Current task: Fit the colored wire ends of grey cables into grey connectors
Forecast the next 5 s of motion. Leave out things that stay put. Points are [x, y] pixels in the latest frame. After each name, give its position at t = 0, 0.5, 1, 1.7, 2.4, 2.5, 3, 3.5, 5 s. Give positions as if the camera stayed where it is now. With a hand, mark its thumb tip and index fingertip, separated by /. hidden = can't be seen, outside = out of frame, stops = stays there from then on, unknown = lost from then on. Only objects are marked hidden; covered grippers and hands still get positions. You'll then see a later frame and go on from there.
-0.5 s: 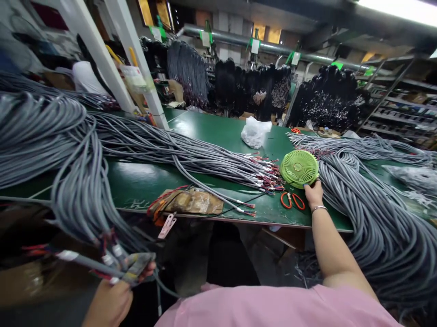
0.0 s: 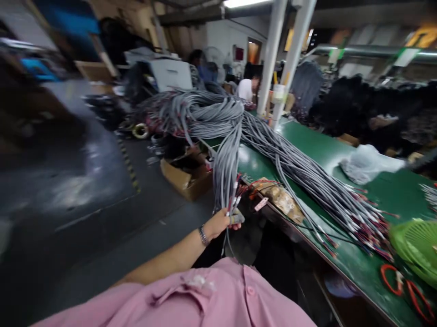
small green fan: [418, 251] [389, 243] hidden hidden hidden hidden hidden hidden hidden
bunch of grey cables with colored wire ends: [229, 211] [234, 217] [227, 222] [203, 235] [206, 213] [207, 212] [177, 207] [216, 207] [230, 221]
left hand: [244, 219]/[241, 222] [246, 229]/[245, 229] [239, 237]/[245, 227] [214, 236]/[223, 225] [213, 212]/[222, 212] [217, 215]/[222, 214] [186, 197]/[192, 194] unknown

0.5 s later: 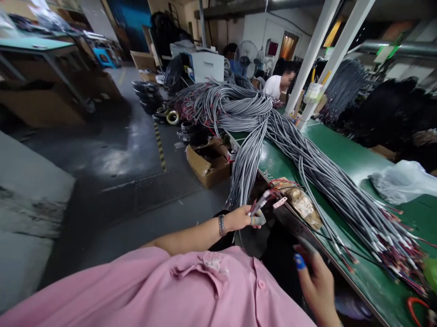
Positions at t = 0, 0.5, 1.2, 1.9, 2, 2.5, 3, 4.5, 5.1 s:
bunch of grey cables with colored wire ends: [254, 210] [248, 212] [227, 219] [231, 200] [232, 200] [208, 190] [237, 197] [251, 212] [253, 210]
left hand: [265, 223]/[263, 223] [259, 228]/[264, 221] [237, 222]/[244, 214] [238, 200]/[244, 202] [243, 204]/[245, 204] [218, 182]/[221, 180] unknown
right hand: [301, 264]/[303, 245] [256, 217]/[255, 217] [256, 225]/[251, 219] [244, 217]/[245, 217] [246, 216]/[245, 216] [258, 215]/[255, 214] [252, 224]/[247, 216] [260, 218]/[259, 220] [263, 213]/[262, 217]

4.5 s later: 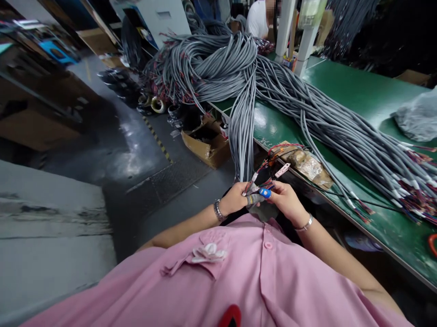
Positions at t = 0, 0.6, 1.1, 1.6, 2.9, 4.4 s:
bunch of grey cables with colored wire ends: [251, 188] [253, 186] [247, 185] [249, 185] [245, 182] [246, 178]
left hand: [264, 201]/[258, 202] [267, 196]/[262, 201] [260, 186]/[258, 195] [264, 189]/[261, 198] [260, 183]/[258, 192] [260, 183]/[255, 189]
right hand: [261, 193]/[261, 194] [264, 187]/[265, 190] [267, 188]/[268, 191] [263, 182]/[263, 187] [261, 180]/[261, 185] [291, 180]/[281, 185]

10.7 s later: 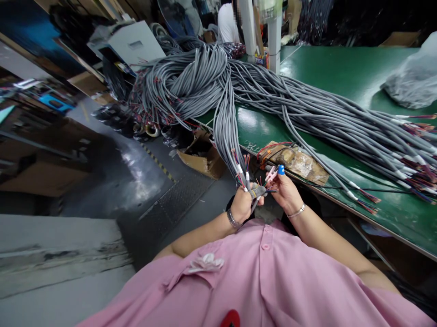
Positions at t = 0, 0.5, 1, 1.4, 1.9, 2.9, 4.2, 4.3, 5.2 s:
bunch of grey cables with colored wire ends: [248, 186] [246, 188] [247, 187] [245, 189] [244, 187] [246, 187] [247, 193] stops
left hand: [264, 186]/[263, 195] [264, 192]/[263, 200] [264, 188]/[263, 196] [262, 190]/[260, 197] [260, 185]/[258, 192] [263, 187]/[260, 197] [263, 197]/[261, 206] stops
right hand: [279, 166]/[272, 171] [281, 167]/[270, 172] [278, 169]/[271, 174] [284, 166]/[271, 174] [279, 169]/[270, 173] [279, 168]/[271, 172] [271, 194]/[269, 196] [270, 196]/[270, 196] [260, 194]/[265, 196]

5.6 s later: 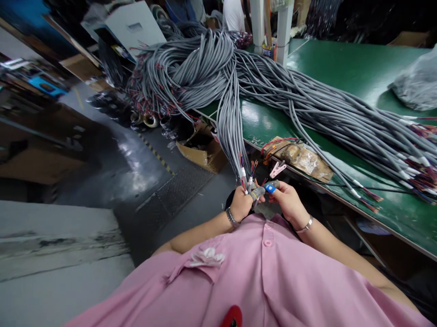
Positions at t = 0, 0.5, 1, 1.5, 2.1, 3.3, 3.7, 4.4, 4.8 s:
bunch of grey cables with colored wire ends: [249, 187] [247, 183] [252, 179] [253, 181] stops
left hand: [263, 188]/[263, 196] [264, 185]/[261, 191] [269, 181]/[266, 189] stops
right hand: [266, 187]/[270, 191] [290, 169]/[278, 177] [285, 162]/[276, 169] [288, 161]/[275, 168] [285, 162]/[276, 169] [285, 162]/[276, 166] [290, 161]/[275, 168] [284, 164]/[277, 166] [288, 164]/[277, 167]

